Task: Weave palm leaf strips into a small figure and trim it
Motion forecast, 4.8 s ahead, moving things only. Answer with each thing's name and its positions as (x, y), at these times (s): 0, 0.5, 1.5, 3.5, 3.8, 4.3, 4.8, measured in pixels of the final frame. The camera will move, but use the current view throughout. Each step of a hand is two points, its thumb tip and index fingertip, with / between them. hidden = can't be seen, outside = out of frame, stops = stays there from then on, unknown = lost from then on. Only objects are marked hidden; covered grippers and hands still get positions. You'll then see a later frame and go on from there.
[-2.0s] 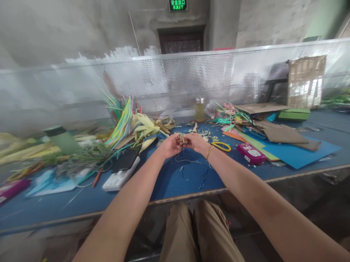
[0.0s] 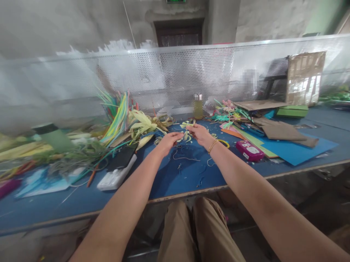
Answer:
small woven palm leaf figure: (186, 130) (183, 133) (179, 134) (184, 134) (186, 134) (191, 129) (185, 135)
left hand: (185, 136)/(184, 135) (185, 138)/(183, 138) (183, 138)/(180, 139) (185, 136)/(180, 138) (187, 138)/(183, 140) (183, 137)/(179, 147) (185, 141)/(183, 141)
right hand: (185, 127)/(189, 129) (182, 131)/(186, 133) (181, 137)/(183, 138) (186, 126)/(188, 134) (183, 131)/(188, 135) (191, 124)/(194, 128) (182, 132)/(188, 136)

